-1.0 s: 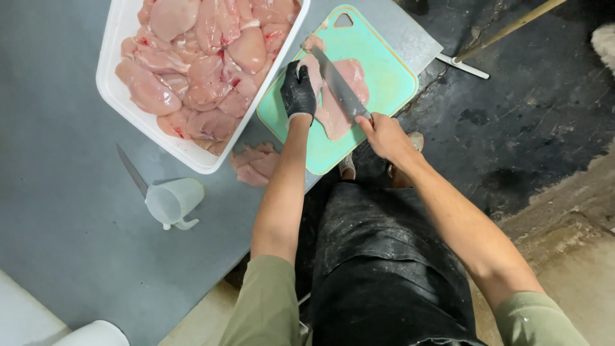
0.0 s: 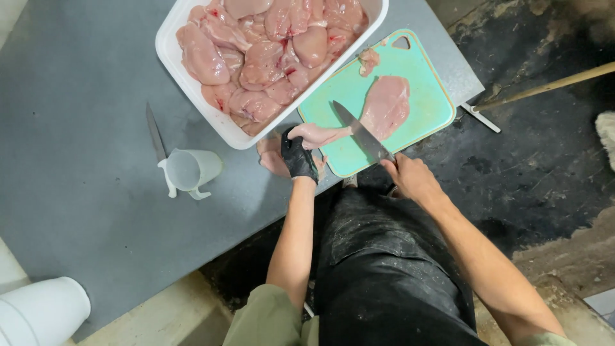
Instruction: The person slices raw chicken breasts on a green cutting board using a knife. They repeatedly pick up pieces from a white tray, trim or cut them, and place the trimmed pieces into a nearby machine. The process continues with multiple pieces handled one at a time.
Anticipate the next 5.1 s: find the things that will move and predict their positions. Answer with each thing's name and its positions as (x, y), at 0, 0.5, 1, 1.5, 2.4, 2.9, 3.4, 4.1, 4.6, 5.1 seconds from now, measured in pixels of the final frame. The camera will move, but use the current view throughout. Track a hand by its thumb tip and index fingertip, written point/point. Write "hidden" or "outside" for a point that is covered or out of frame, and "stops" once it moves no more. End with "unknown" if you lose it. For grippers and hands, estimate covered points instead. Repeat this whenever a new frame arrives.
large chef's knife: (367, 140) (417, 166) (449, 166) (438, 159) (412, 127) (406, 130) (391, 144) (384, 208) (392, 108) (390, 182)
thin raw chicken slice: (318, 135) (289, 158) (271, 156) stops
thin raw chicken slice: hidden hidden hidden hidden hidden hidden hidden (356, 100) (358, 106) (331, 129)
left hand: (313, 146)/(303, 134) (308, 156)/(301, 139) (394, 106)/(383, 84) (382, 105)/(375, 79) (407, 123)/(414, 92) (409, 123)/(415, 89) (412, 130)/(418, 88) (357, 77)/(358, 67) (355, 77)/(350, 70) (310, 116)/(306, 110)
right hand: (386, 163)/(401, 176) (427, 203)/(429, 202) (453, 207)/(449, 207) (448, 194)/(442, 205) (418, 149)/(422, 166) (415, 147)/(421, 164) (397, 160)/(402, 178) (399, 223)/(406, 239) (395, 141)/(399, 158) (400, 211)/(410, 222)

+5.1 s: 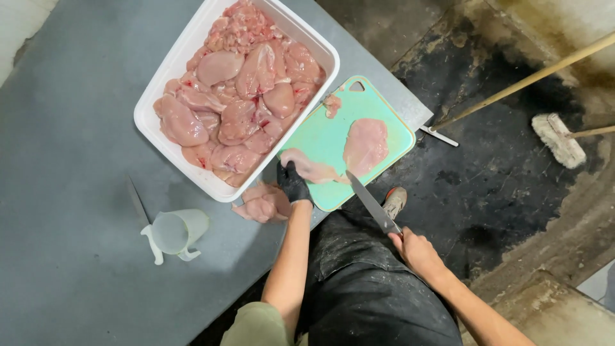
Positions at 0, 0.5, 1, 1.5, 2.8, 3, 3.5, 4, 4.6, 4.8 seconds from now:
large chef's knife: (375, 208) (391, 190) (400, 154) (387, 147) (373, 191) (376, 209) (384, 171) (365, 183) (389, 222) (399, 219)
thin raw chicken slice: (310, 168) (266, 198) (263, 197) (263, 197) (263, 197) (263, 197) (263, 197) (263, 197) hidden hidden
thin raw chicken slice: hidden hidden hidden hidden hidden (356, 149) (337, 141) (331, 147) (263, 196) (263, 196)
left hand: (290, 159)/(285, 155) (303, 202)/(291, 182) (380, 149)/(379, 125) (380, 152)/(380, 126) (376, 145)/(379, 120) (353, 138)/(353, 118) (325, 119)/(319, 115) (312, 129)/(307, 125) (362, 129)/(364, 109) (373, 138)/(373, 128)
right hand: (390, 233)/(402, 242) (408, 218)/(420, 234) (413, 179)/(422, 195) (399, 169)/(407, 184) (387, 210)/(393, 225) (393, 228)/(398, 243) (399, 201)/(405, 216) (376, 209)/(384, 220) (408, 243)/(424, 260) (420, 244)/(438, 260)

